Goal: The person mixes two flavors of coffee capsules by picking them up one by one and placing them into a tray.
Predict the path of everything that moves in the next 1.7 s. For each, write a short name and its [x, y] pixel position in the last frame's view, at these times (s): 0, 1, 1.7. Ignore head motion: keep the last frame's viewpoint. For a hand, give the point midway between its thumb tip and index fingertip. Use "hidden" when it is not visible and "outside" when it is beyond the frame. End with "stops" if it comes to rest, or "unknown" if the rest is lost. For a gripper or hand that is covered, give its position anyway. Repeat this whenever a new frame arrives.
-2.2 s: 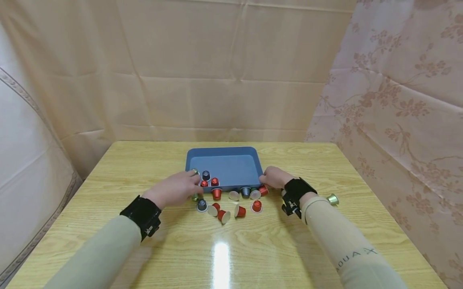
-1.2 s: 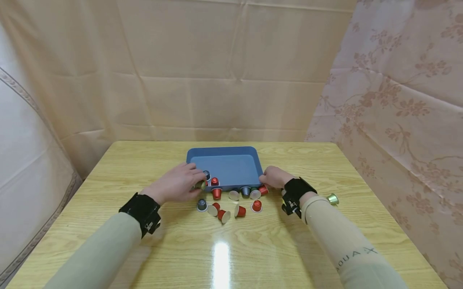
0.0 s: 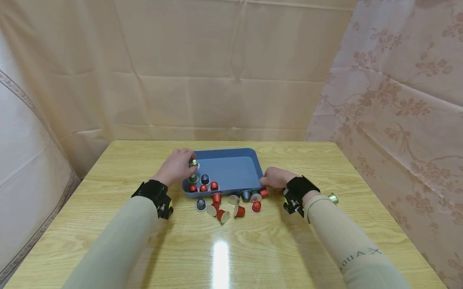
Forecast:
left hand: [197, 164] [188, 164] [183, 179]
right hand: [267, 185] [268, 185] [280, 180]

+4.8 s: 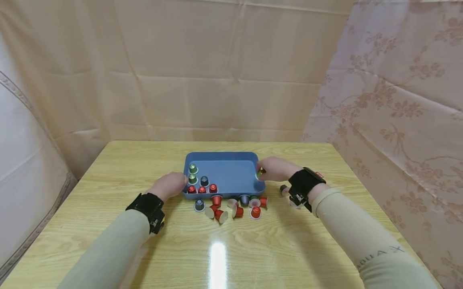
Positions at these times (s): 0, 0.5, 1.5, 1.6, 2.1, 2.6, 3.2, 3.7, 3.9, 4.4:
green coffee capsule: [260, 173] [255, 182] [256, 189] stops
dark blue coffee capsule: [284, 189] [284, 189] [284, 189] [284, 189] [284, 190] [272, 182] [257, 172] [255, 177] [250, 181] [250, 180]
right hand: [259, 176] [255, 185] [277, 177] [280, 180] [282, 187] [270, 174] [254, 173] [252, 177] [252, 178] [261, 172]

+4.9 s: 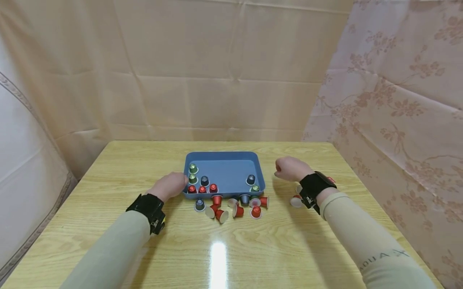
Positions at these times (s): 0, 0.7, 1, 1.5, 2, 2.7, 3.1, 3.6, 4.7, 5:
green coffee capsule: [299, 189] [299, 189] [301, 191] [287, 179] [273, 167] [249, 175] [244, 179] [242, 188] stops

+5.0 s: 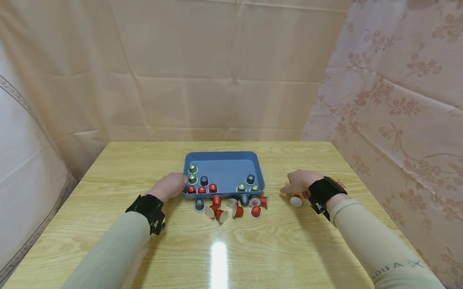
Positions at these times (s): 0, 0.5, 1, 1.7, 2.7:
red coffee capsule: [296, 200] [298, 202] [283, 183] [259, 167] [252, 171]
right hand: [287, 190] [292, 197] [282, 186] [256, 167] [250, 169]

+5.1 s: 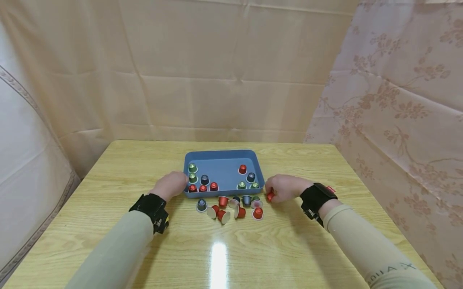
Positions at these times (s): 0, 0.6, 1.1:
red coffee capsule: [270, 196] [269, 176] [241, 177]
right hand: [272, 198] [265, 180] [239, 181]

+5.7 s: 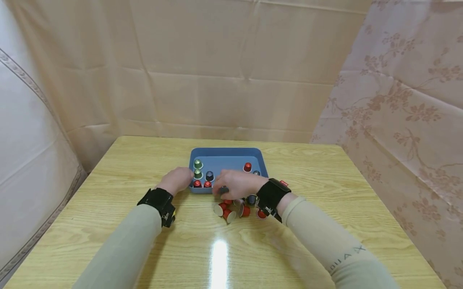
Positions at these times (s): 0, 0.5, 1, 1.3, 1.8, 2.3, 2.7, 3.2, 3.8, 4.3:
red coffee capsule: [219, 210] [219, 210] [215, 208] [213, 206] [216, 191] [229, 172] [234, 171] [237, 175] stops
right hand: [219, 197] [217, 208] [213, 213] [211, 213] [213, 194] [229, 176] [234, 173] [233, 176] [222, 197] [224, 204]

